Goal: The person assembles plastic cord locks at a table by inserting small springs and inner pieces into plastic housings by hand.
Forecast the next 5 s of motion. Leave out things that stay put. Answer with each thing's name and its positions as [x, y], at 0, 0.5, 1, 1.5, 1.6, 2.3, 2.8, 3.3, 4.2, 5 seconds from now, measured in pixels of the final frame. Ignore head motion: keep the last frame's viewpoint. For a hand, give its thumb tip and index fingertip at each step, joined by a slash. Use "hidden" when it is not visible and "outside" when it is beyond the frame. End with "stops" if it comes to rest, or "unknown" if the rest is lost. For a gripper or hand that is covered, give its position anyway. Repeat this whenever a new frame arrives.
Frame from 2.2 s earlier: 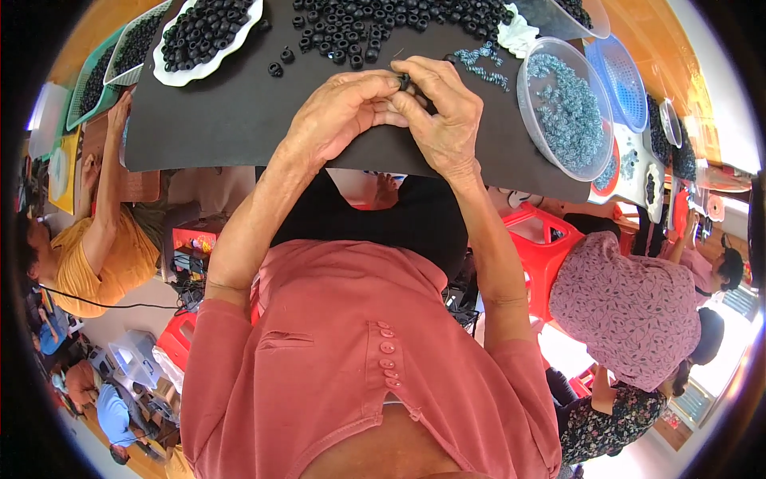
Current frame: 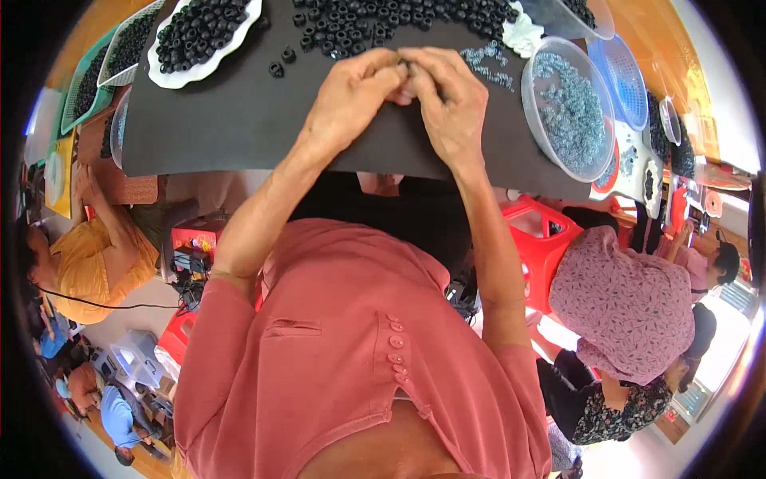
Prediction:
black plastic cord lock housing: [403, 68] [410, 76] [388, 100] [378, 87] [377, 89] [396, 90] [399, 90] [406, 87] [415, 85] [417, 81]
small black cord lock plunger: hidden hidden [403, 80] [407, 73] [414, 67] [412, 88] [409, 89] [414, 88] hidden hidden
left hand: [400, 70]/[412, 75] [399, 77]/[422, 79] [381, 100]/[393, 97] [372, 93]/[382, 79] [374, 94]/[382, 80] [393, 98]/[402, 86] [396, 96]/[404, 88] [401, 98]/[408, 86] [404, 79]/[415, 81] [404, 73]/[422, 89]
right hand: [415, 71]/[410, 53] [414, 92]/[413, 68] [459, 79]/[460, 67] [412, 81]/[408, 68] [419, 75]/[413, 62] [423, 88]/[413, 73] [418, 89]/[409, 79] [423, 90]/[416, 77] [413, 93]/[418, 69] [410, 89]/[417, 64]

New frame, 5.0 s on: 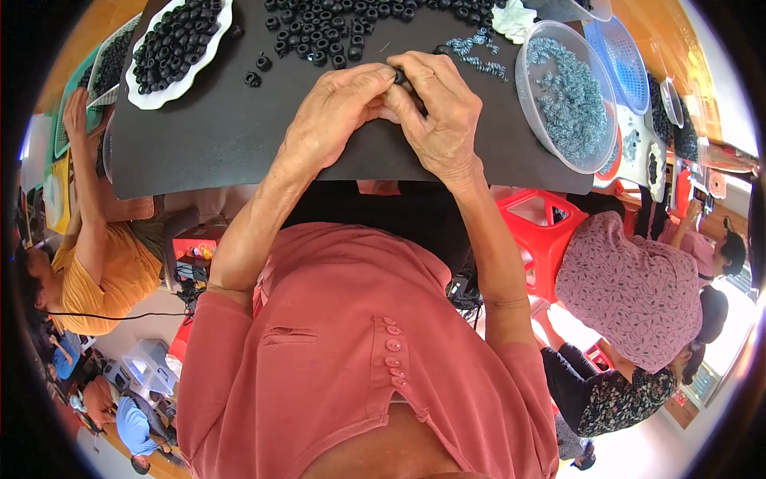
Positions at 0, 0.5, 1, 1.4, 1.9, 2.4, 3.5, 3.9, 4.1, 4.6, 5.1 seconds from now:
black plastic cord lock housing: hidden hidden hidden hidden hidden hidden hidden hidden [427, 14] [394, 69] [395, 83]
left hand: [382, 69]/[405, 83] [356, 58]/[394, 74] [365, 82]/[392, 96] [383, 84]/[402, 101] [383, 87]/[400, 103] [380, 85]/[399, 98] [390, 87]/[405, 101] unknown
right hand: [392, 84]/[396, 58] [402, 79]/[407, 63] outside outside [482, 24]/[482, 14] [465, 28]/[461, 23] [440, 7]/[428, 1] [435, 14]/[429, 5] [428, 18]/[425, 6] [396, 80]/[402, 60] [401, 90]/[404, 80]

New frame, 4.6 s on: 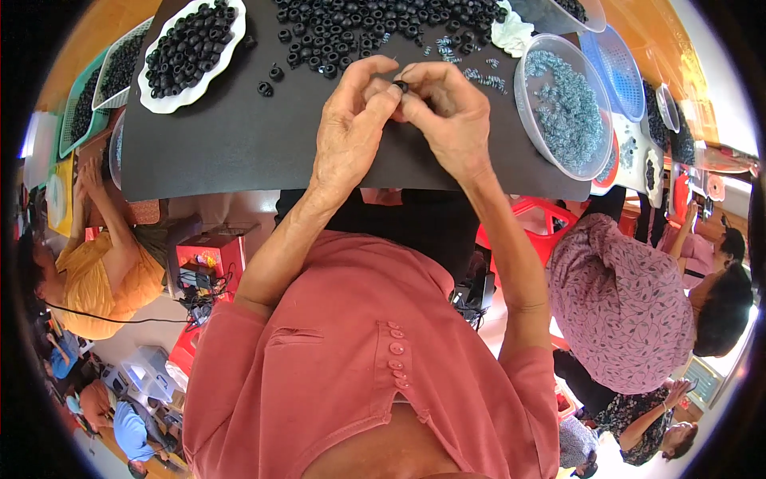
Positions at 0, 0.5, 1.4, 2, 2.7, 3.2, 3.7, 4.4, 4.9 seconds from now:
black plastic cord lock housing: [400, 86] [401, 100] [398, 102] [404, 106] [398, 105] [395, 113] [392, 110] stops
small black cord lock plunger: hidden hidden hidden hidden hidden hidden [397, 49] [400, 102] hidden
left hand: [391, 90]/[398, 76] [392, 101]/[395, 92] [397, 112]/[402, 99] [404, 117]/[409, 108] [397, 116]/[405, 104] [392, 125]/[398, 114] [389, 119]/[397, 106] stops
right hand: [402, 96]/[407, 78] [406, 106]/[410, 97] [412, 94]/[402, 86] [413, 99]/[410, 94] [413, 108]/[409, 103] [388, 48]/[382, 36] [397, 58]/[397, 48] [408, 106]/[400, 90] [406, 106]/[395, 94]

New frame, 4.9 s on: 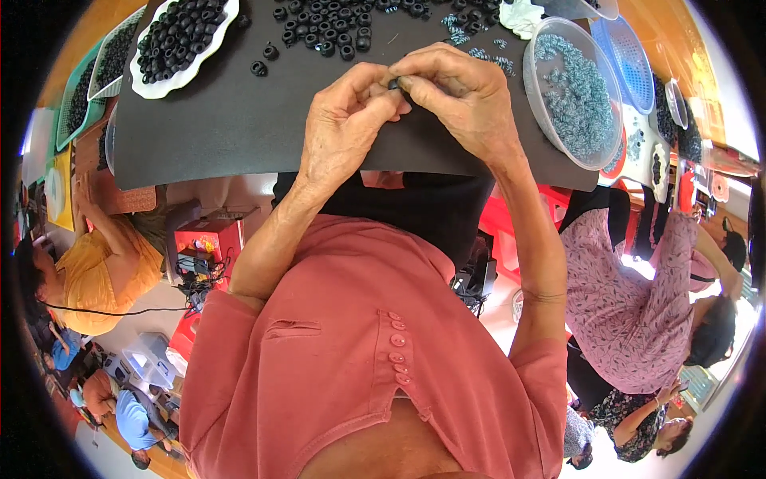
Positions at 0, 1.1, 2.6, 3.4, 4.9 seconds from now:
black plastic cord lock housing: [393, 84] [377, 77] hidden hidden hidden
left hand: [393, 96]/[401, 83] [356, 72]/[374, 62] [382, 109]/[394, 105] [382, 104]/[390, 100] [366, 75]/[379, 69]
right hand: [409, 85]/[397, 71] [385, 91]/[392, 68] outside [403, 17]/[399, 8] [407, 68]/[404, 47]

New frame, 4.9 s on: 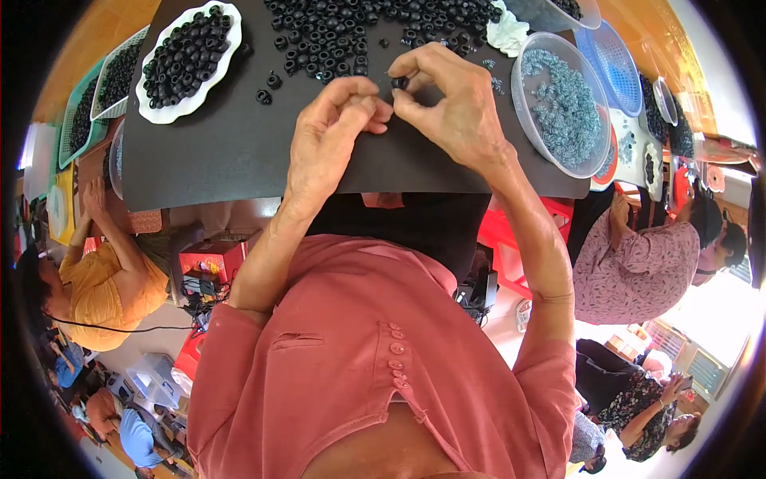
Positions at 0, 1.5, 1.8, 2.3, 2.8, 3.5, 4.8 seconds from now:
black plastic cord lock housing: [400, 83] [390, 115] [387, 105] [333, 86] [378, 98] [376, 106] [389, 109]
left hand: [366, 101]/[378, 94] [387, 122]/[394, 111] [378, 108]/[390, 100] [325, 94]/[336, 79] [370, 103]/[382, 93] [369, 114]/[378, 103] [383, 116]/[390, 106]
right hand: [404, 92]/[401, 72] [417, 42]/[411, 35] [419, 72]/[412, 62] [402, 93]/[392, 74] [397, 88]/[391, 77] [399, 47]/[396, 35] [407, 108]/[395, 96]

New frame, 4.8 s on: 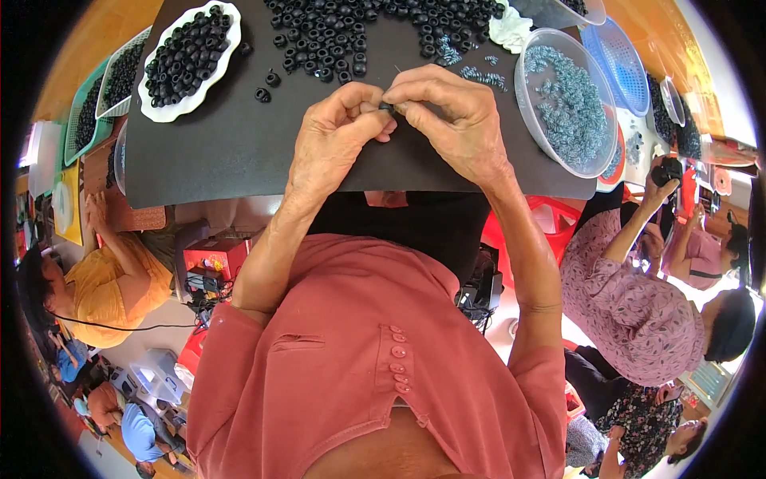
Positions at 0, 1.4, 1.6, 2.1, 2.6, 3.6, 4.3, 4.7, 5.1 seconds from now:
black plastic cord lock housing: [387, 107] [441, 59] hidden hidden hidden hidden hidden hidden hidden
black plastic cord lock housing: hidden hidden hidden hidden hidden [368, 88] [389, 104] [395, 108] [346, 91]
left hand: [380, 114]/[388, 103] [377, 104]/[397, 104] [386, 110]/[403, 111] [399, 123]/[410, 121] [397, 123]/[409, 122] [360, 95]/[369, 75] [388, 117]/[386, 97] [392, 123]/[395, 101] [353, 104]/[354, 87]
right hand: [405, 105]/[392, 94] [447, 66]/[451, 46] outside [433, 32]/[431, 21] [454, 24]/[451, 13] [381, 96]/[382, 83] [404, 108]/[408, 98] [412, 116]/[418, 106] [432, 130]/[438, 121]

